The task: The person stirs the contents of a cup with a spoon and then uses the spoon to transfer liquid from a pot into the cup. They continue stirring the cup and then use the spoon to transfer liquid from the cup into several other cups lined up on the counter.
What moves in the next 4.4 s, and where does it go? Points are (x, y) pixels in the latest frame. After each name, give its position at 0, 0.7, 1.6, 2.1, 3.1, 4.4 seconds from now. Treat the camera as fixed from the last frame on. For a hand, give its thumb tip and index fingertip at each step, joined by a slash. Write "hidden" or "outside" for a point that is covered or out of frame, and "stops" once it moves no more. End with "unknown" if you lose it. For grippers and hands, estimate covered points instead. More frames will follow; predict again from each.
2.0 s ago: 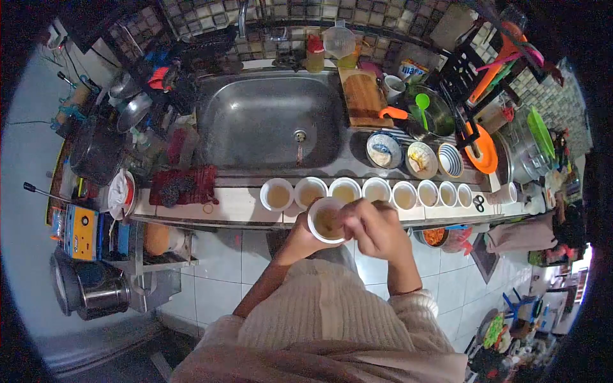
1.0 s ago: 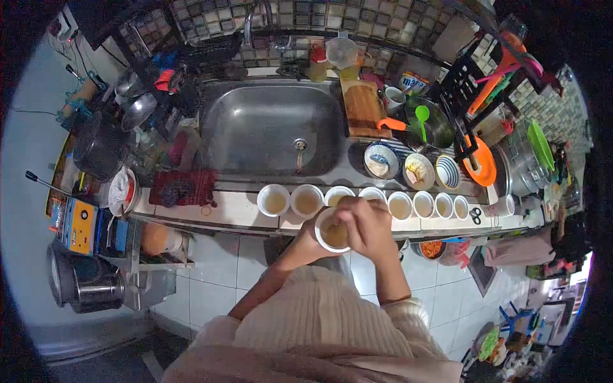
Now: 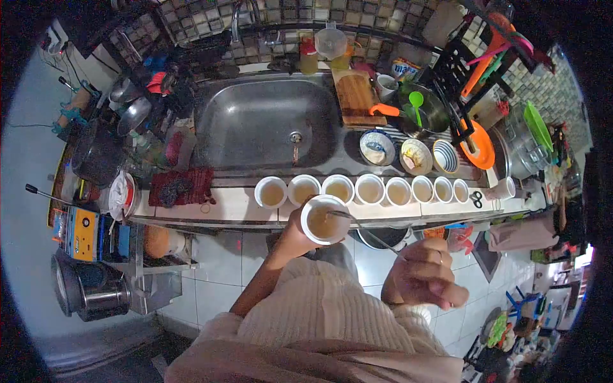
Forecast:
white plastic cup of yellowish drink: (325, 220) (320, 219) (329, 219) (318, 212) (304, 211) (240, 197)
long metal spoon: (372, 233) (333, 215) (339, 210) (344, 219) (372, 201) (413, 186)
left hand: (340, 243)/(333, 205) (339, 233)/(329, 201) (344, 237)/(334, 201) (337, 236)/(324, 192) (325, 230)/(308, 192) (253, 214)/(227, 186)
right hand: (444, 309)/(434, 278) (343, 205)/(341, 203) (339, 202)/(341, 203) (412, 268)/(401, 237) (455, 205)/(453, 189) (461, 201)/(460, 197)

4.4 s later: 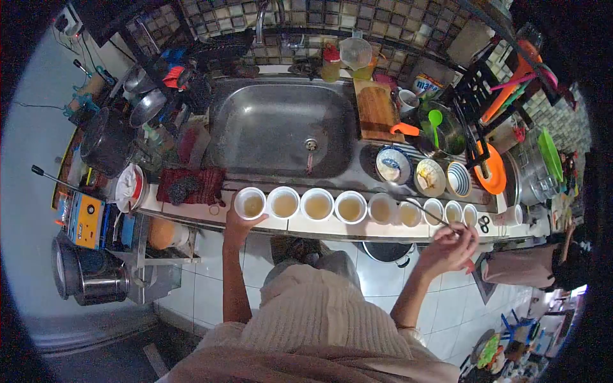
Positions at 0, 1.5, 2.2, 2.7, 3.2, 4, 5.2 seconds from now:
long metal spoon: (426, 213) (283, 201) (332, 197) (329, 203) (320, 209) (354, 207) (361, 208)
left hand: (263, 222)/(239, 191) (286, 222)/(274, 188) (285, 224)/(272, 186) (319, 224)/(312, 191) stops
right hand: (471, 233)/(471, 229) (289, 203)/(287, 198) (356, 203)/(354, 198) (338, 210)/(337, 205) (327, 212)/(326, 204) (382, 214)/(377, 213) (366, 212)/(368, 208)

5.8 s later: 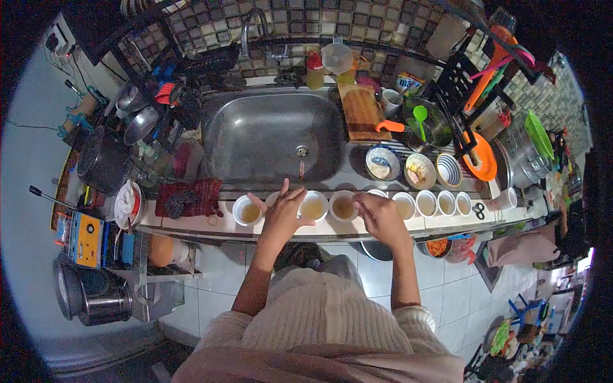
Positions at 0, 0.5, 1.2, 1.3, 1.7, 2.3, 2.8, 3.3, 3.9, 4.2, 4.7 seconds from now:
long metal spoon: (352, 203) (355, 200) (357, 204) (357, 208) (359, 200) (367, 205) (367, 205) (368, 204) (364, 206) stops
left hand: (313, 225)/(303, 192) (314, 225)/(305, 193) (315, 225)/(304, 192) (316, 225)/(304, 192) (314, 225)/(305, 191) (316, 225)/(305, 191) (316, 225)/(306, 191) (313, 224)/(309, 191) (313, 225)/(313, 189) (308, 228)/(302, 184) (293, 227)/(288, 189)
right hand: (360, 206)/(360, 201) (370, 200)/(367, 194) (368, 205)/(368, 201) (364, 209)/(364, 205) (371, 202)/(370, 198) (386, 204)/(382, 204) (387, 205)/(383, 203) (386, 206)/(384, 203) (374, 204)/(375, 202) stops

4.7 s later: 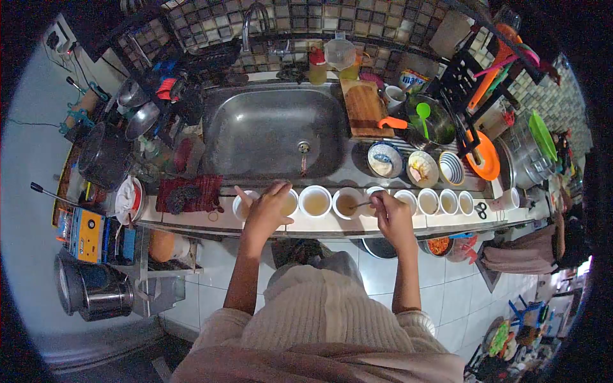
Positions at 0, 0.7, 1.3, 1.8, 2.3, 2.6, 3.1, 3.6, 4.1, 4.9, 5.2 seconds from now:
long metal spoon: (364, 204) (365, 202) (366, 202) (366, 202) (370, 206) (375, 203) (382, 203) (433, 208) (422, 202) stops
left hand: (293, 223)/(289, 185) (285, 223)/(276, 178) (263, 220)/(251, 189) (262, 219)/(252, 188) (265, 223)/(247, 184) (295, 214)/(281, 178) (344, 221)/(341, 187) (383, 219)/(382, 187) (410, 218)/(406, 190) stops
right hand: (376, 202)/(376, 199) (378, 202)/(377, 197) (378, 199)/(378, 196) (378, 200)/(378, 198) (387, 207)/(387, 205) (397, 205)/(396, 203) (395, 216)/(396, 214) (460, 214)/(456, 214) (428, 200)/(427, 197) (425, 203)/(419, 198) (428, 206)/(424, 203)

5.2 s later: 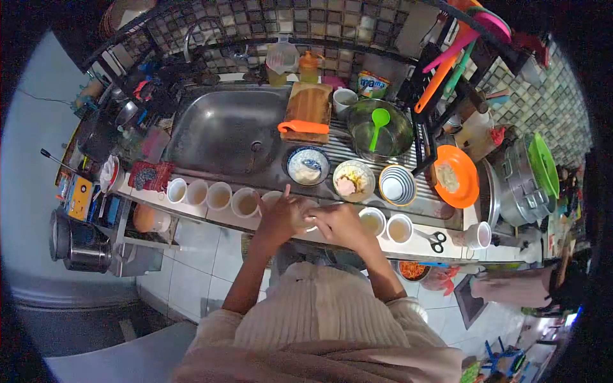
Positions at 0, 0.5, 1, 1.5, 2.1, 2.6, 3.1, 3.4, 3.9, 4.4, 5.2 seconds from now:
long metal spoon: (308, 219) (350, 213) (350, 217) (342, 222) (367, 216) (377, 224) (391, 224) (376, 223) (380, 220) (386, 227) (410, 231)
left hand: (307, 233)/(305, 201) (304, 234)/(303, 199) (333, 237)/(337, 202) (335, 234)/(337, 204) stops
right hand: (314, 221)/(313, 217) (372, 224)/(371, 219) (361, 223)/(359, 218) (350, 223)/(349, 217) (387, 220)/(386, 216) (398, 229)/(396, 226) (405, 225)/(404, 224) (380, 226)/(382, 223) (385, 221)/(388, 218) (395, 228)/(397, 225) (418, 231)/(419, 230)

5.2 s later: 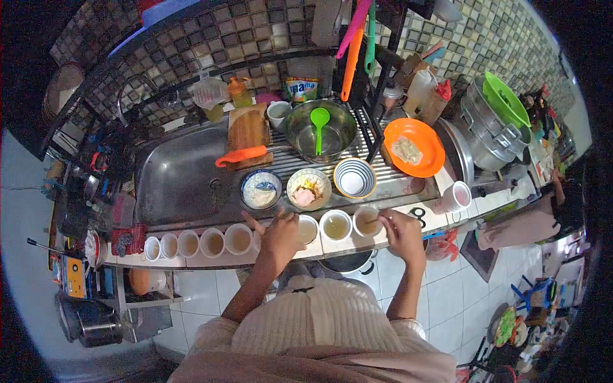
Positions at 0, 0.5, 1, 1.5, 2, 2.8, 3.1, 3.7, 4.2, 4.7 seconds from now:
long metal spoon: (376, 220) (372, 221) (373, 217) (370, 218) (393, 212) (393, 212) (393, 212) (393, 212) (393, 212) (382, 223)
empty white plastic cup with pink print: (457, 196) (457, 196) (457, 196) (457, 196) (457, 196) (459, 193) (479, 182) (333, 239) (239, 249) (220, 255)
left hand: (304, 250)/(295, 221) (305, 249)/(297, 218) (305, 248)/(293, 217) (304, 248)/(294, 216) (306, 249)/(298, 218) (304, 246)/(297, 218) (303, 247)/(297, 218) (321, 286)/(308, 210) (262, 263)/(248, 235) (238, 263)/(223, 241)
right hand: (384, 219)/(384, 216) (376, 220)/(377, 215) (380, 213)/(382, 211) (374, 216)/(376, 213) (435, 210)/(446, 198) (459, 197)/(462, 196) (477, 192)/(480, 193) (350, 252)/(356, 246) (418, 210)/(428, 204) (387, 226)/(386, 222)

